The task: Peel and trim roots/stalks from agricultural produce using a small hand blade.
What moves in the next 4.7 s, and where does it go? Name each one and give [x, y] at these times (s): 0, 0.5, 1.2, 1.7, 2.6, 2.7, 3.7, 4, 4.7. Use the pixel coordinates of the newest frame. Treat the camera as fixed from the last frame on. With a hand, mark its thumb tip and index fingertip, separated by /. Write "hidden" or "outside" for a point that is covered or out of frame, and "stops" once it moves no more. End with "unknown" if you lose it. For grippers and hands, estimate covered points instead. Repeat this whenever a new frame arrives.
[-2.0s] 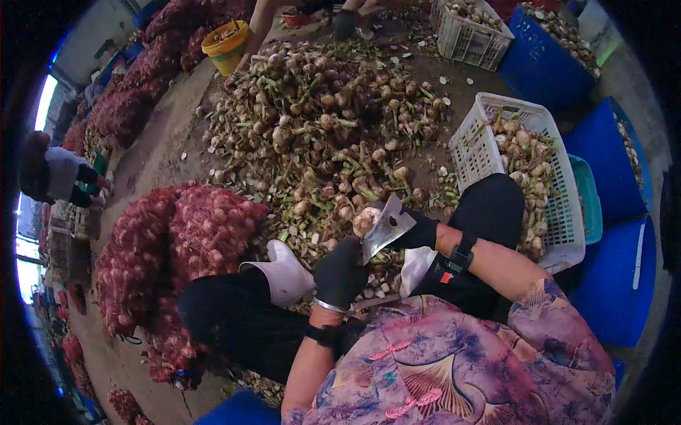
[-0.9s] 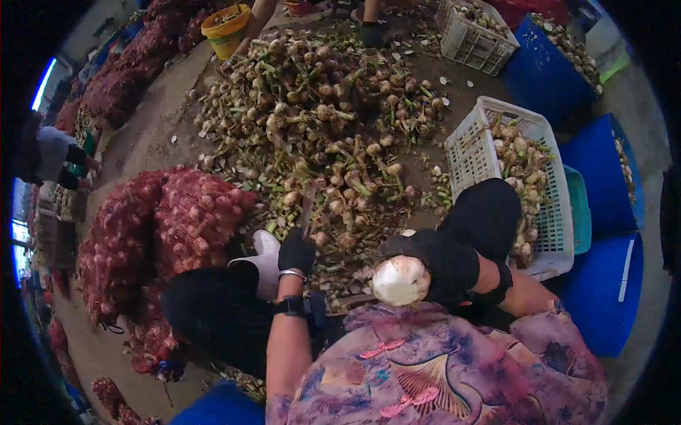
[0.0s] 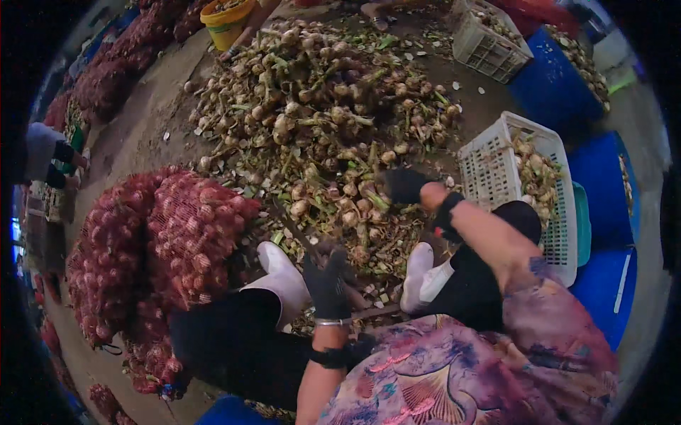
wide metal trimming blade: [292, 227] [298, 234] [396, 231] [414, 249] [365, 233] [368, 237] [349, 224] [364, 224] [390, 232]
garlic bulb with stalk: hidden hidden [378, 217] [392, 240] [404, 239] [401, 237] [424, 230] [398, 259] [413, 238]
left hand: [339, 251]/[331, 248] [345, 255]/[336, 253] [378, 270]/[367, 260] [383, 279]/[377, 263] [390, 269]/[383, 259] [391, 271]/[384, 261] [371, 257]/[368, 254] [395, 272]/[386, 253] [388, 272]/[374, 254]
right hand: [387, 192]/[380, 182] [373, 196]/[364, 179] [391, 240]/[375, 215] [406, 264]/[390, 229] [403, 258]/[391, 235] [401, 255]/[389, 232] [423, 224]/[403, 213] [399, 269]/[385, 238] [405, 261]/[399, 233]

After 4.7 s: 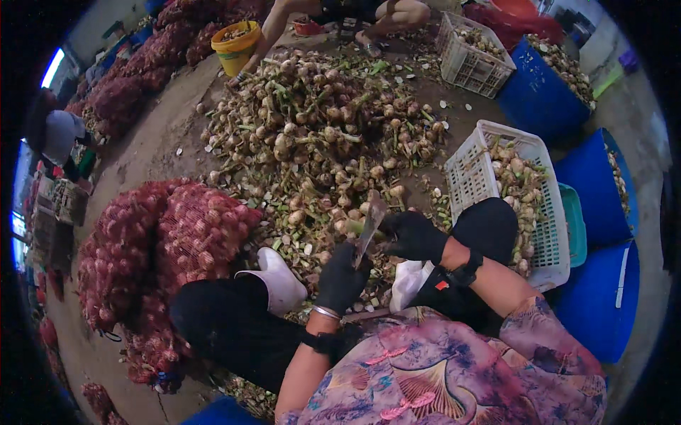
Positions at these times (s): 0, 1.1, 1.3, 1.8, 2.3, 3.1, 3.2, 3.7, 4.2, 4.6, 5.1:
wide metal trimming blade: [370, 225] [315, 214] [321, 225] [332, 233] [290, 218] [396, 234] [400, 236] [405, 238] [328, 213] [392, 232] [335, 221]
garlic bulb with stalk: hidden hidden hidden [311, 181] [336, 235] [373, 230] [377, 231] [385, 235] [374, 230] [375, 230] [382, 228]
left hand: [368, 261]/[356, 245] [351, 243]/[345, 243] [354, 247]/[344, 242] [351, 246]/[339, 242] [316, 228]/[327, 217] [370, 270]/[364, 258] [373, 270]/[366, 258] [377, 268]/[370, 254] [354, 252]/[352, 245] [374, 266]/[361, 247] [349, 249]/[342, 243]
right hand: [384, 251]/[379, 227] [417, 182]/[410, 176] [332, 217]/[332, 206] [325, 196]/[325, 184] [389, 244]/[369, 221] [387, 231]/[372, 216] [390, 235]/[375, 220] [393, 253]/[379, 229] [379, 255]/[367, 213] [383, 242]/[372, 220] [379, 247]/[369, 208]

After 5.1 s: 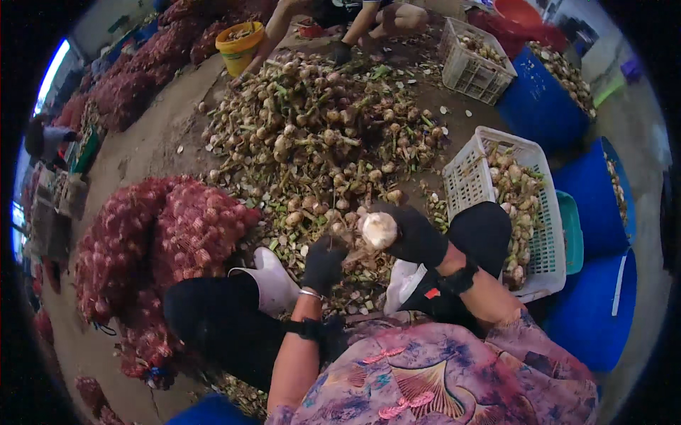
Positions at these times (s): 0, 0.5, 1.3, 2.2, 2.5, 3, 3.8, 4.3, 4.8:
wide metal trimming blade: [333, 222] [328, 216] [367, 226] [362, 222] [324, 219] [328, 218] [380, 226] [336, 218] [328, 215]
garlic bulb with stalk: [379, 229] [365, 247] [384, 238] hidden hidden hidden hidden hidden hidden
garlic bulb with stalk: hidden hidden hidden hidden hidden [336, 214] [362, 226] [385, 253] [378, 215]
left hand: [346, 250]/[339, 244] [363, 259]/[357, 242] [369, 261]/[356, 245] [376, 259]/[366, 248] [350, 243]/[340, 240] [350, 248]/[338, 243] [357, 265]/[349, 255] [331, 266]/[324, 256] [352, 256]/[347, 254]
right hand: [375, 248]/[367, 210] [365, 245]/[357, 219] [372, 247]/[367, 233] [418, 181]/[410, 167] [327, 216]/[319, 210] [346, 216]/[341, 202] [376, 238]/[367, 215] [379, 271]/[363, 251] [388, 223]/[373, 199]

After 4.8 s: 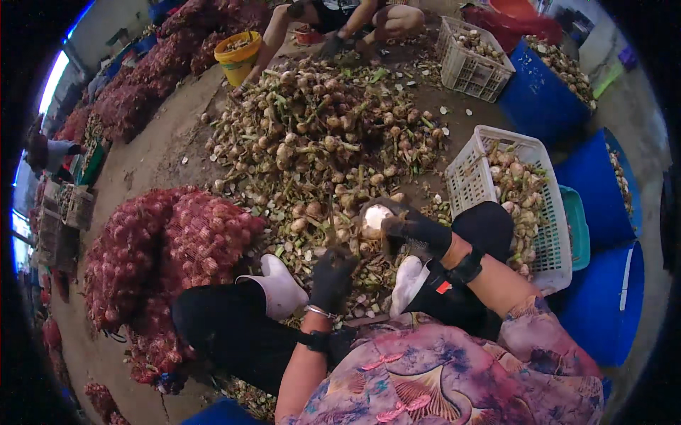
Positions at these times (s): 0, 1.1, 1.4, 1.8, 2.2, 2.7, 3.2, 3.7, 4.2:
wide metal trimming blade: [331, 221] [374, 232] [375, 240] [356, 232] [345, 228] [331, 226] [387, 240] [400, 247] [353, 231]
garlic bulb with stalk: [378, 220] [518, 163] hidden hidden hidden hidden hidden hidden hidden
garlic bulb with stalk: hidden hidden hidden [352, 202] [342, 192] [368, 243] [383, 226] [389, 243] [385, 236]
left hand: [356, 260]/[351, 258] [377, 271]/[369, 263] [386, 267]/[377, 259] [368, 259]/[355, 255] [367, 257]/[355, 255] [355, 255]/[345, 239] [376, 269]/[364, 253] [378, 276]/[369, 265] [350, 257]/[345, 255]
right hand: [387, 228]/[372, 205] [522, 160]/[519, 148] [489, 167]/[487, 152] [371, 202]/[365, 194] [365, 192]/[363, 180] [378, 266]/[365, 242] [386, 250]/[385, 227] [399, 251]/[391, 234] [386, 259]/[375, 222]

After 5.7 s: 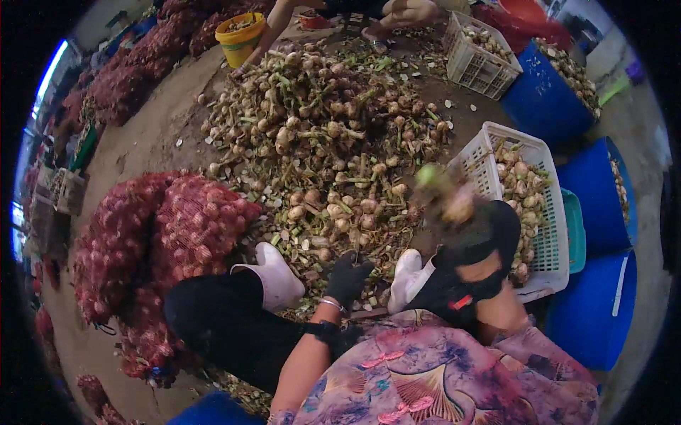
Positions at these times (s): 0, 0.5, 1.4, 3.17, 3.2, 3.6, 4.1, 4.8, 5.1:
wide metal trimming blade: [354, 236] [342, 224] [343, 226] [397, 241] [403, 242] [402, 245] [343, 217] [382, 236] [359, 245]
garlic bulb with stalk: [368, 205] [368, 205] [373, 197] [389, 228] [392, 230] [391, 242] [406, 240] [407, 259] [486, 190]
left hand: [371, 262]/[365, 260] [368, 246]/[363, 244] [356, 244]/[347, 242] [375, 268]/[365, 255] [379, 270]/[370, 257] [367, 267]/[359, 252] [358, 253]/[353, 252] [376, 273]/[372, 257] [360, 272]/[352, 261]
right hand: [476, 188]/[451, 172] [514, 153]/[512, 138] [374, 214]/[368, 191] [398, 257]/[385, 220] [400, 253]/[389, 224] [412, 269]/[392, 249] [420, 239]/[398, 212] [399, 284]/[395, 268] [487, 200]/[483, 186]

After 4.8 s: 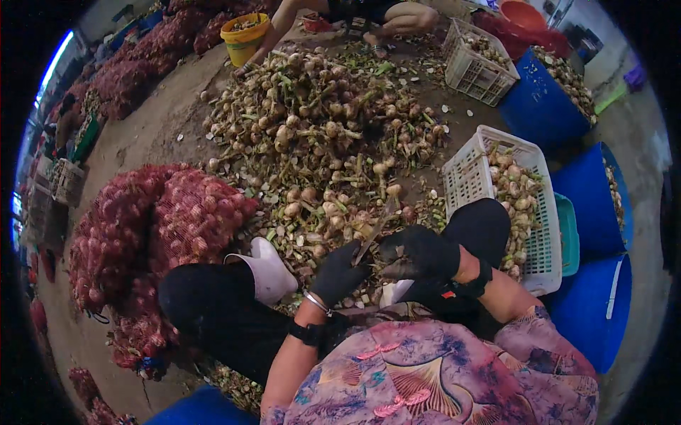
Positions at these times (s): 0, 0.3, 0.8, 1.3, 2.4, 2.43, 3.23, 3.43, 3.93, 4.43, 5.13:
wide metal trimming blade: [375, 229] [353, 241] [337, 213] [329, 221] [382, 216] [384, 217] [345, 216] [341, 199] [346, 207] [349, 205] [330, 210]
garlic bulb with stalk: [398, 251] [475, 186] hidden hidden hidden hidden hidden hidden hidden hidden hidden
garlic bulb with stalk: [394, 190] [394, 190] [394, 190] [395, 193] [369, 207] [370, 209] [400, 219] [378, 226] [373, 229] [394, 200] [530, 140]
left hand: [368, 265]/[365, 249] [353, 267]/[346, 257] [361, 251]/[354, 248] [355, 245]/[347, 245] [369, 251]/[353, 231] [369, 253]/[354, 232] [362, 239]/[355, 240] [361, 238]/[362, 245] [367, 243]/[365, 245] [367, 245]/[364, 239] [355, 241]/[350, 240]
right hand: [389, 275]/[387, 259] [476, 195]/[473, 182] [484, 167]/[483, 152] [401, 200]/[408, 188] [384, 226]/[380, 210] [385, 228]/[381, 212] [391, 247]/[387, 217] [382, 250]/[373, 215] [380, 241]/[368, 209] [393, 206]/[389, 196] [546, 148]/[530, 131]

